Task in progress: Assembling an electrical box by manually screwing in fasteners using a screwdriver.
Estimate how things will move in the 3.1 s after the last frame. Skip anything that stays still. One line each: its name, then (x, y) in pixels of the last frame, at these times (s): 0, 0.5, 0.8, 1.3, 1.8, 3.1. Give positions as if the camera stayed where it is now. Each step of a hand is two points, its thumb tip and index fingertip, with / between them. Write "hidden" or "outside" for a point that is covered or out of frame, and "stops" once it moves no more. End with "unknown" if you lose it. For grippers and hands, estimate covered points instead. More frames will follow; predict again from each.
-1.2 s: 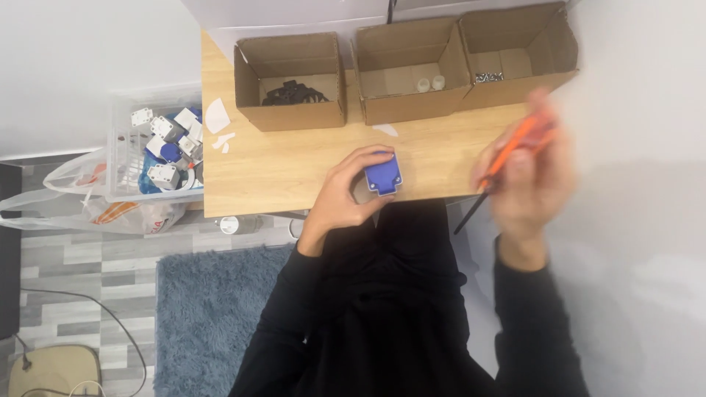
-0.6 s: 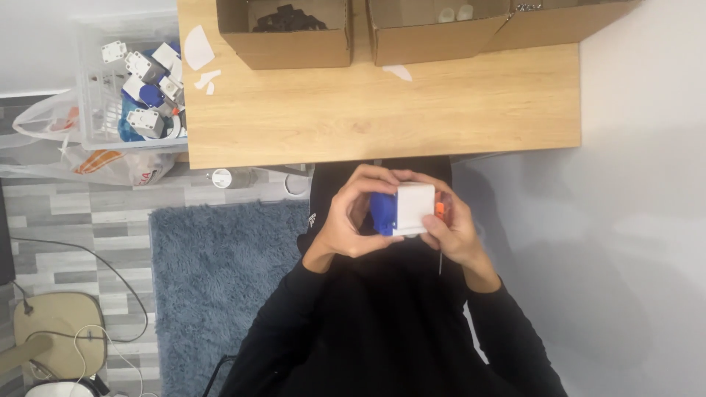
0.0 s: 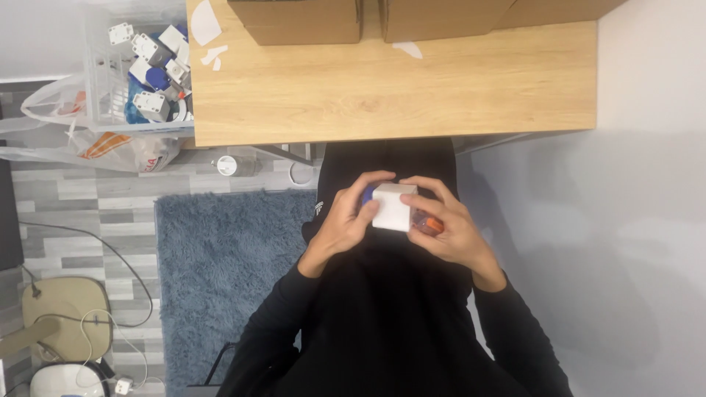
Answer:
blue and white electrical box: (390, 206) (364, 194) (366, 202) (392, 193) (398, 193) (392, 189)
orange-handled screwdriver: (428, 224) (420, 223) (423, 215) (433, 207) (436, 205) (428, 202)
left hand: (379, 202)/(392, 175) (353, 174)/(385, 186) (353, 167)/(385, 195) (401, 215)/(394, 171) (387, 210)/(394, 164) (393, 197)/(396, 177)
right hand: (404, 228)/(400, 198) (392, 234)/(408, 178) (398, 225)/(406, 177) (443, 211)/(412, 169) (401, 218)/(412, 173) (402, 213)/(406, 170)

